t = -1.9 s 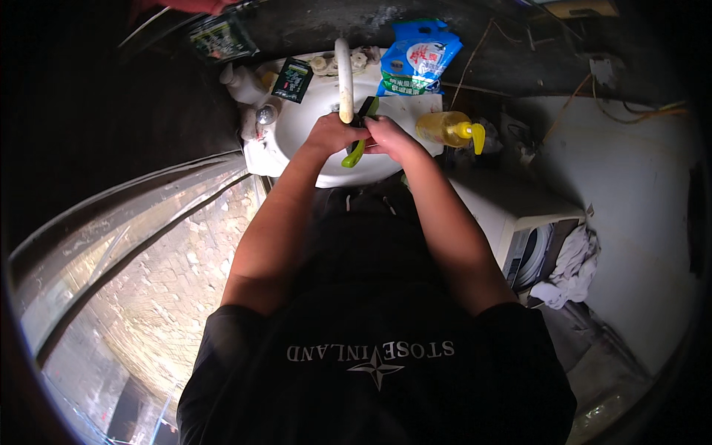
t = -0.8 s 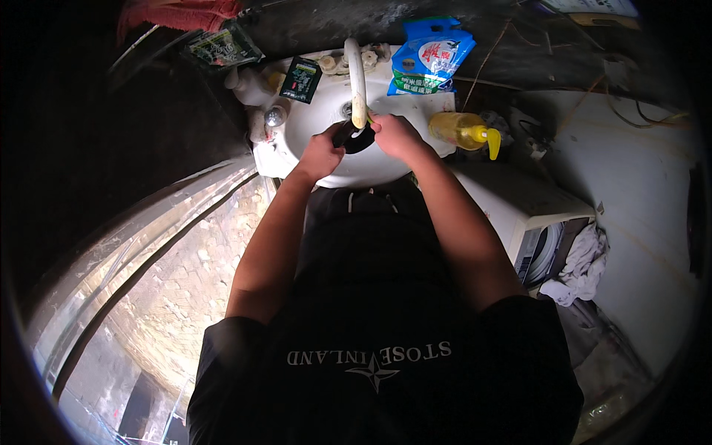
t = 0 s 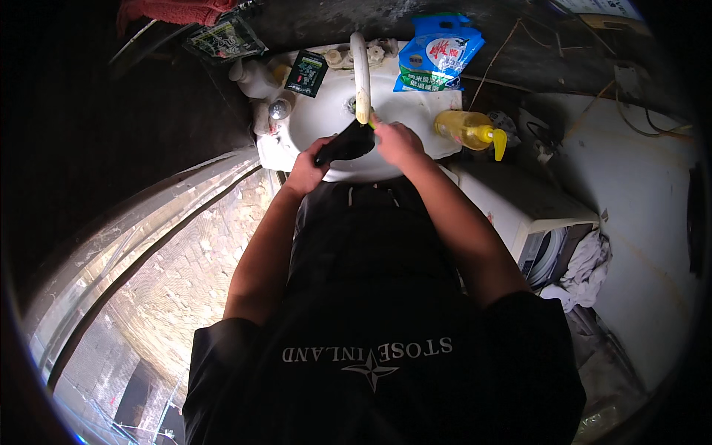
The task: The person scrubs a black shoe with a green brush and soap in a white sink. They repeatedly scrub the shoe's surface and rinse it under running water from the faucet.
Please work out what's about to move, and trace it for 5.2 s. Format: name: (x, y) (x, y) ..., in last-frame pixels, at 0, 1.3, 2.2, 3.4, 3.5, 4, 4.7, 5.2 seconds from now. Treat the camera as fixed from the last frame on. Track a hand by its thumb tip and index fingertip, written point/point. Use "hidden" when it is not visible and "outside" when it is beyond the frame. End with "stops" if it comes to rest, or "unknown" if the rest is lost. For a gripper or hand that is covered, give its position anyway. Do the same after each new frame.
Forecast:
black shoe: (347, 144) (337, 140) (386, 114) (357, 145) (359, 145) (352, 151) (368, 127) (370, 128)
green scrub brush: (374, 121) (376, 135) (412, 129) (379, 138) (376, 146) (390, 138) (410, 127) (384, 124)
left hand: (326, 162)/(332, 139) (306, 133)/(324, 134) (395, 126)/(387, 106) (349, 177)/(372, 158) (351, 179)/(372, 163) (359, 188)/(378, 174) (356, 114)/(343, 96) (348, 98)/(351, 95)
right hand: (380, 139)/(370, 118) (379, 147)/(376, 128) (410, 133)/(412, 123) (389, 145)/(393, 144) (382, 148)/(386, 148) (364, 143)/(366, 143) (411, 141)/(412, 127) (390, 143)/(387, 126)

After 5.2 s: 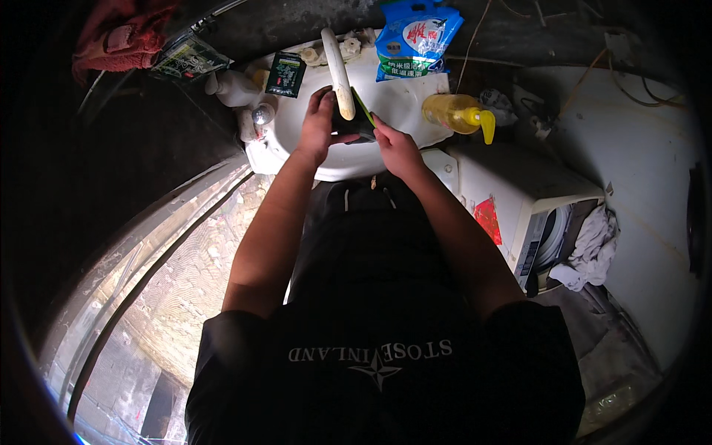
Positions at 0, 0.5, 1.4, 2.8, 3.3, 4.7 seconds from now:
black shoe: (355, 122) (322, 148) (360, 122) (322, 146) (322, 146) (369, 114)
green scrub brush: (369, 116) (359, 131) (378, 124) (347, 137) (351, 129) (401, 121)
left hand: (328, 95)/(332, 91) (305, 156)/(293, 144) (338, 107)/(338, 96) (304, 152)/(299, 145) (306, 156)/(301, 146) (358, 130)/(353, 114)
right hand: (377, 134)/(374, 118) (371, 149)/(366, 133) (385, 139)/(379, 121) (368, 153)/(358, 134) (360, 148)/(352, 129) (402, 135)/(401, 117)

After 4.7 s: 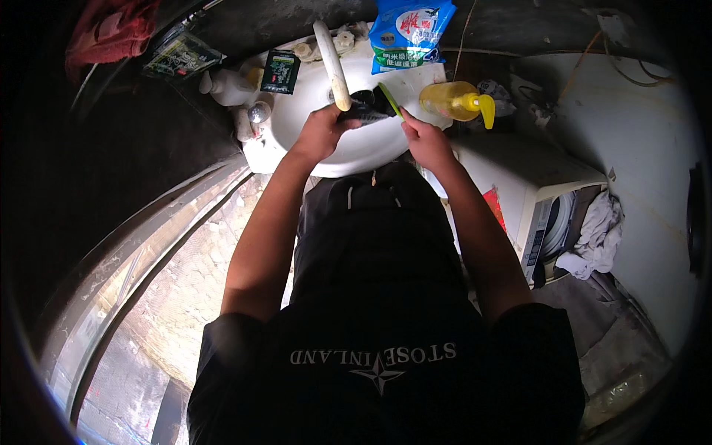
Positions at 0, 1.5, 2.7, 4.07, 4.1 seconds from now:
black shoe: (366, 107) (332, 137) (369, 107) stops
green scrub brush: (398, 112) (392, 129) (387, 141) (394, 122) (395, 121)
left hand: (356, 123)/(349, 107) (312, 147)/(304, 129) (370, 116)/(353, 94) (355, 103)/(345, 93) (358, 101)/(347, 92)
right hand: (401, 126)/(398, 108) (398, 142)/(395, 128) (360, 125)/(366, 133) (387, 121)/(385, 128) (388, 119)/(386, 126)

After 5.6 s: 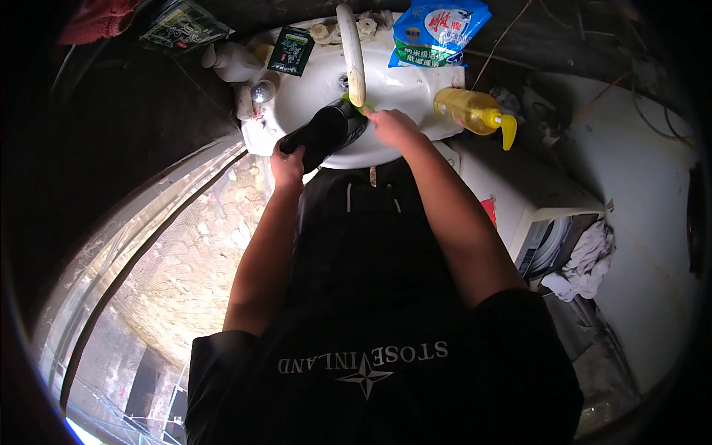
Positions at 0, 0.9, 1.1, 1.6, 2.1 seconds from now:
black shoe: (325, 131) (332, 128) (342, 124) stops
green scrub brush: (367, 109) (370, 127) (364, 127) (366, 140) (364, 153)
left hand: (301, 146)/(293, 138) (316, 136)/(302, 124) (331, 135)/(315, 118) (342, 139)/(326, 119) (337, 138)/(321, 117)
right hand: (382, 127)/(372, 116) (383, 140)/(375, 127) (370, 141)/(368, 133) (349, 125)/(351, 127) (336, 135)/(346, 135)

